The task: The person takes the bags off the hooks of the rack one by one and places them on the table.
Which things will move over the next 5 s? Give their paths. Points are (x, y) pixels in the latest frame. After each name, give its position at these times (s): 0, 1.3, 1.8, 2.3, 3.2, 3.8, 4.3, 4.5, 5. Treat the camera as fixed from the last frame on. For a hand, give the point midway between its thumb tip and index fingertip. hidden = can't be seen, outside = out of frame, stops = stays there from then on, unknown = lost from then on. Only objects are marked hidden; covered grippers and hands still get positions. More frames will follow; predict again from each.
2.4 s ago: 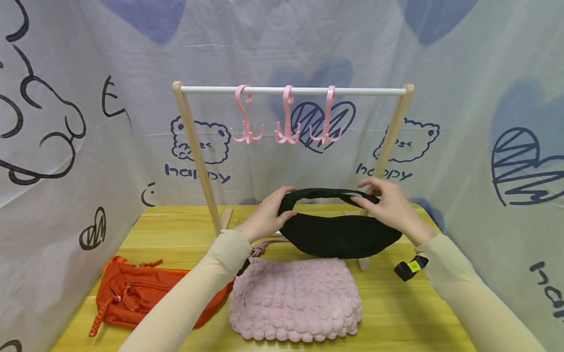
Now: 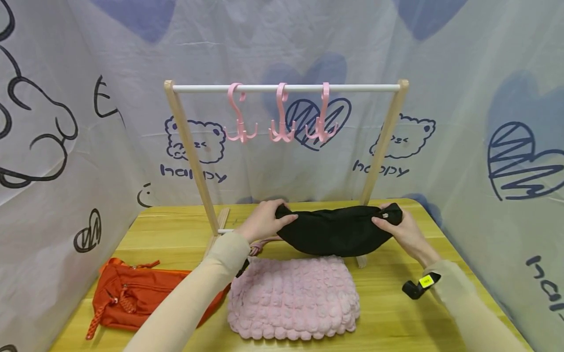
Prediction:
black crescent bag: (337, 231) (341, 233) (353, 240) (374, 262) (385, 283) (384, 283) (383, 284) (385, 285) (393, 294)
left hand: (291, 213) (295, 194) (303, 203) (322, 223) (335, 237) (336, 235) (336, 237) (332, 246) (310, 294)
right hand: (368, 214) (380, 191) (396, 194) unknown

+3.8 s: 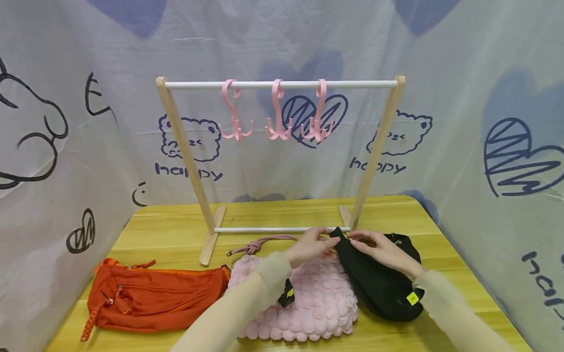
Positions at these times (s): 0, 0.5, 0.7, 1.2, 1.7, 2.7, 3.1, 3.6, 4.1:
black crescent bag: (381, 281) (380, 282) (382, 283) (390, 291) (400, 299) stops
pink puffy handbag: (293, 296) (293, 296) (293, 296) (292, 298) (284, 294) stops
left hand: (333, 233) (333, 235) (329, 244) (307, 292) (300, 287) (218, 261) (212, 271) (210, 273) (207, 274)
right hand: (345, 235) (340, 241) (343, 241) (354, 250) (354, 260) (329, 254) (327, 264) (329, 267) (334, 261)

